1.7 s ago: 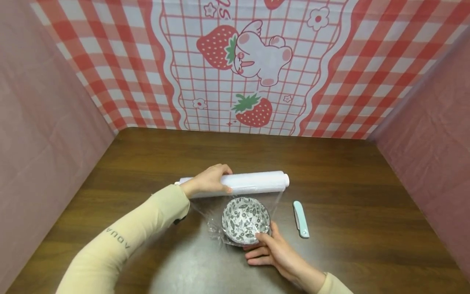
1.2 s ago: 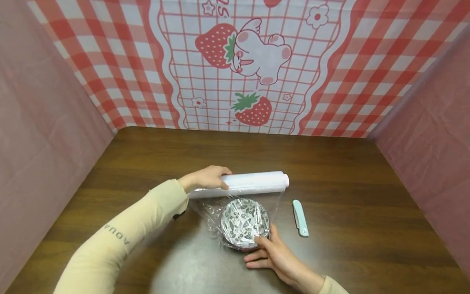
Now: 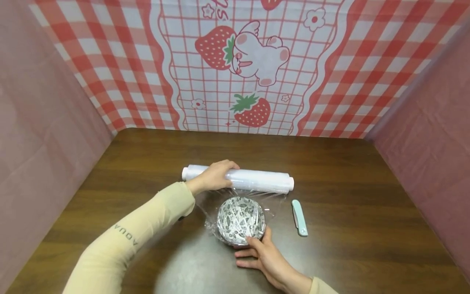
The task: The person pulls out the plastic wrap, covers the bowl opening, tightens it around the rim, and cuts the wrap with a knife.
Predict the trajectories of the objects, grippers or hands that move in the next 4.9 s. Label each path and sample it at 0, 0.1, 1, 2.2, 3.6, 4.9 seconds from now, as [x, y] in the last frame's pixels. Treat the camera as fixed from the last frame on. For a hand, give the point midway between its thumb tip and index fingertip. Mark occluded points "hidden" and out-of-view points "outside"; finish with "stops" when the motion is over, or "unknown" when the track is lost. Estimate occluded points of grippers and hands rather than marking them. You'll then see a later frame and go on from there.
mint green folding knife: [300, 217] [300, 217] [300, 217] [300, 217] [298, 211] [268, 196]
left hand: [240, 176] [240, 175] [216, 215] [223, 226] [239, 202] [266, 191]
right hand: [255, 229] [255, 230] [258, 232] [270, 228] [301, 204] [273, 188]

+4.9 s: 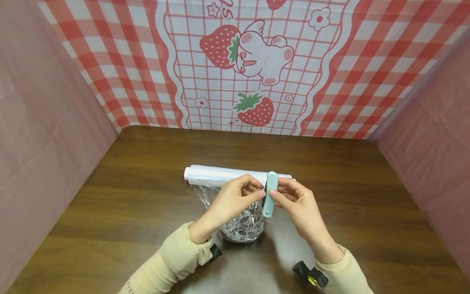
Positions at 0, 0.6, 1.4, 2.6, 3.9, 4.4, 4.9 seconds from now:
mint green folding knife: [270, 194] [266, 195] [264, 194] [260, 195] [257, 197] [255, 196] [253, 184]
left hand: [268, 189] [265, 191] [263, 188] [254, 182] [244, 180] [242, 178] [232, 169]
right hand: [275, 187] [271, 188] [271, 186] [275, 180] [282, 180] [285, 180] [290, 180]

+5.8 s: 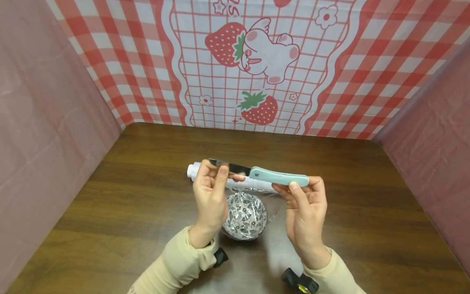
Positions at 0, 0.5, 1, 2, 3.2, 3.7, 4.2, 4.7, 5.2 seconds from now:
mint green folding knife: [258, 173] [253, 179] [255, 200] [261, 181] [245, 176] [229, 176] [220, 178] stops
left hand: [230, 166] [229, 166] [239, 176] [216, 193] [206, 191] [213, 195] [213, 198] [211, 196] [208, 194]
right hand: [299, 182] [293, 190] [262, 205] [268, 187] [251, 177] [236, 175] [226, 175] stops

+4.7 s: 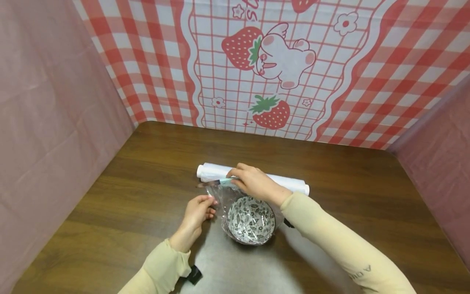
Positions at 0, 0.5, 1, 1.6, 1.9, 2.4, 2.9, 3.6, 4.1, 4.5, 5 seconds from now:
mint green folding knife: [227, 180] [226, 181] [225, 182] [225, 181] [224, 182] [223, 180] [222, 180] [227, 180] [227, 181] [233, 181] [238, 183]
left hand: [219, 198] [216, 196] [216, 196] [216, 196] [215, 196] [212, 192] [211, 191] [211, 190] [209, 190] stops
right hand: [233, 179] [232, 180] [231, 182] [231, 179] [231, 178] [230, 174] [229, 178] [235, 179] [236, 179] [240, 179] [247, 181]

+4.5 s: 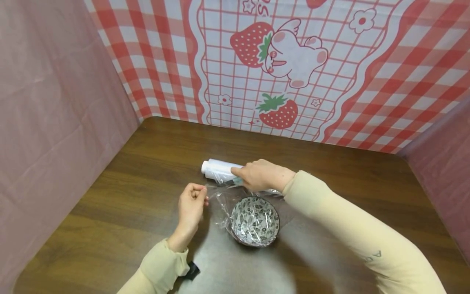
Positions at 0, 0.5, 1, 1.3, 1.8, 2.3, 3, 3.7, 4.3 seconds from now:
mint green folding knife: [237, 181] [242, 183] [251, 185] [255, 185] [256, 187] [258, 183] [262, 182] [262, 179] [257, 183]
right hand: [245, 179] [251, 181] [258, 181] [263, 183] [263, 185] [266, 180] [270, 180] [270, 180] [266, 182]

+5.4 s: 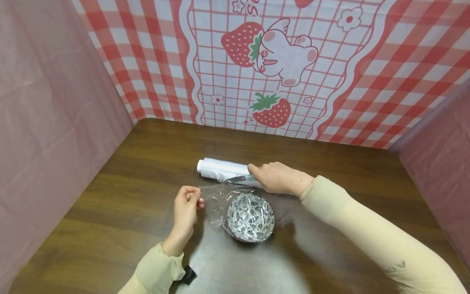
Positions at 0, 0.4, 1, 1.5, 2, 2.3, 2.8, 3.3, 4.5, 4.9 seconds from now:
mint green folding knife: [250, 177] [251, 176] [246, 177] [246, 177] [240, 181] [240, 181] [243, 180] [250, 180] [263, 184] [264, 186]
right hand: [260, 176] [260, 175] [255, 177] [254, 177] [247, 180] [251, 178] [252, 179] [258, 179] [269, 184] [273, 186]

